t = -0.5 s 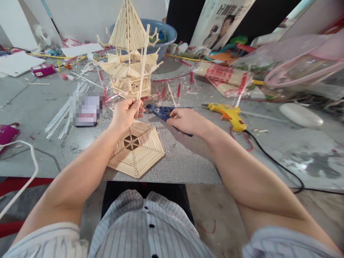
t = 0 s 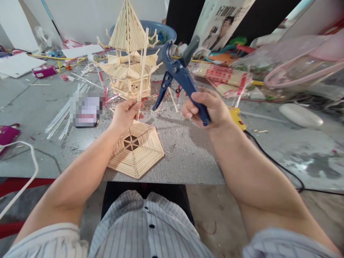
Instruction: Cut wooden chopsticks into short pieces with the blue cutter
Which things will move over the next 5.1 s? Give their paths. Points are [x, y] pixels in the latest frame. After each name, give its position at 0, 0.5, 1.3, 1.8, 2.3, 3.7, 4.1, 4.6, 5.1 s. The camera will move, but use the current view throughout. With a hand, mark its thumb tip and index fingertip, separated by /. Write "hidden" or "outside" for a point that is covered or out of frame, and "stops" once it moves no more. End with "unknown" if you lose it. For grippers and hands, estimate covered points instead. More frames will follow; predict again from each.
blue cutter: [178, 72] [184, 70] [196, 74] [165, 102] [157, 107] [160, 111] [160, 113] [159, 115] [157, 116]
long wooden chopstick: [142, 74] [158, 80] [164, 75] [152, 72] [160, 83] [156, 93] [154, 96] [154, 97] [151, 100]
short wooden chopstick piece: [138, 108] [144, 113] [146, 106] [137, 100] [140, 106] [143, 108] [143, 109] [143, 110] hidden
left hand: [141, 103]/[142, 107] [148, 111]/[149, 115] [149, 110]/[150, 116] [137, 103]/[138, 111] [140, 107]/[142, 112] [145, 109]/[142, 118] [145, 110]/[140, 121] [141, 113]/[139, 121] [139, 113]/[138, 120]
right hand: [188, 94]/[190, 99] [193, 92]/[185, 99] [170, 108]/[173, 99] [169, 119]/[167, 100] [166, 123]/[162, 105] [168, 129]/[167, 126] [168, 130]/[169, 128] [166, 129]/[170, 128] [162, 128]/[167, 129]

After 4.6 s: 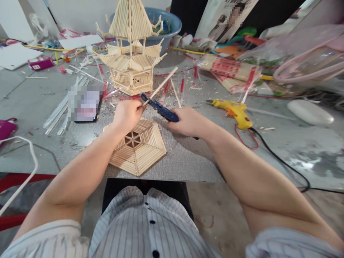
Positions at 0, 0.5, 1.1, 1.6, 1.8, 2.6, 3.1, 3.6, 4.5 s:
blue cutter: [162, 110] [159, 111] [158, 115] [157, 115] [156, 114] [156, 114] [155, 114] [160, 115] [200, 75]
long wooden chopstick: [156, 91] [154, 94] [153, 99] [152, 99] [152, 98] [152, 98] [151, 98] [171, 84] [171, 84]
right hand: [169, 125]/[173, 124] [164, 124]/[169, 125] [154, 108]/[166, 128] [154, 106]/[165, 128] [155, 106]/[163, 129] [155, 107]/[163, 129] [154, 107]/[161, 127] [159, 101]/[164, 124] [192, 85]/[177, 97]

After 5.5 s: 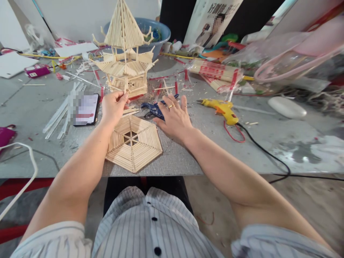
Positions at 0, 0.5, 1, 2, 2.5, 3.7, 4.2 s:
long wooden chopstick: [164, 87] [164, 87] [164, 87] [164, 87] [159, 91] [139, 87] [137, 85]
short wooden chopstick piece: [125, 90] [133, 93] [142, 97] [146, 37] [132, 89] [141, 95] [140, 90]
left hand: [127, 94]/[128, 101] [160, 122]/[168, 117] [140, 100]/[144, 97] [147, 42]/[147, 62] [140, 79]/[140, 87] [138, 78]/[142, 83] [136, 74]/[135, 77]
right hand: [155, 117]/[157, 105] [142, 129]/[139, 122] [172, 105]/[165, 109] [163, 59]/[160, 68] [165, 89]/[161, 91] [143, 91]/[135, 93] [140, 101]/[129, 71]

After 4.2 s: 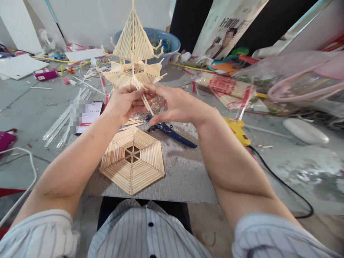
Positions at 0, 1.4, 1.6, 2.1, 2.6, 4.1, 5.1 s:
long wooden chopstick: [144, 99] [192, 127] [187, 120] [145, 96] [148, 95] [151, 100] [153, 104]
short wooden chopstick piece: [146, 105] [188, 130] [183, 122] [148, 105] [150, 107] [152, 114] [152, 116]
left hand: [144, 88]/[142, 91] [181, 135]/[185, 141] [179, 129]/[178, 134] [146, 87]/[142, 91] [153, 93]/[152, 96] [156, 104]/[156, 106] [157, 108]/[157, 107]
right hand: [146, 118]/[137, 85] [147, 127]/[144, 61] [155, 111]/[143, 58] [154, 122]/[139, 85] [151, 124]/[137, 89] [152, 93]/[149, 91] [147, 101]/[153, 96]

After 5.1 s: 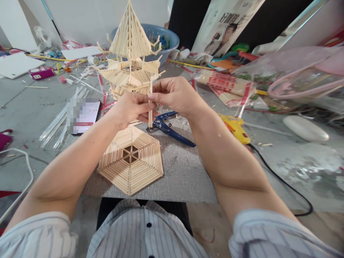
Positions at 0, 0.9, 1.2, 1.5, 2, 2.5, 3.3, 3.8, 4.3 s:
blue cutter: [163, 126] [161, 121] [165, 112] [190, 83] [189, 93] [205, 92] [159, 114] [157, 115] [157, 116]
long wooden chopstick: [150, 102] [144, 95] [136, 105] [140, 109] [147, 119] [144, 112] [149, 108] stops
short wooden chopstick piece: [150, 115] [143, 110] [139, 118] [142, 121] [147, 130] [144, 123] hidden hidden hidden
left hand: [155, 107]/[155, 106] [150, 101]/[146, 105] [142, 108]/[138, 113] [146, 113]/[143, 117] [153, 121]/[150, 125] [148, 117]/[147, 123] [141, 117]/[141, 121] [142, 118]/[141, 122] [143, 119]/[141, 125]
right hand: [144, 100]/[151, 94] [165, 132]/[170, 126] [172, 117]/[172, 115] [184, 101]/[190, 103] [173, 117]/[172, 111] [176, 116]/[172, 103] [164, 127]/[165, 112] [163, 128]/[163, 116] [162, 128]/[164, 118]

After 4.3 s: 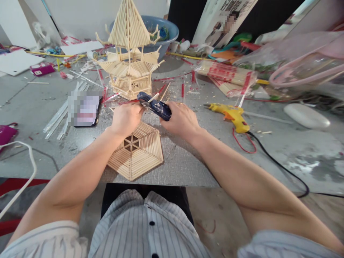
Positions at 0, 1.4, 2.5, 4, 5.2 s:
long wooden chopstick: [150, 100] [150, 100] [150, 100] [141, 104] [127, 104]
short wooden chopstick piece: hidden hidden hidden [140, 105] [126, 108]
left hand: [142, 109]/[140, 116] [143, 110]/[141, 115] [142, 110]/[139, 114] [141, 109]/[138, 117] [130, 101]/[131, 105]
right hand: [162, 118]/[163, 109] [160, 120]/[165, 116] [161, 117]/[165, 112] [163, 114]/[172, 107] [160, 117]/[172, 107]

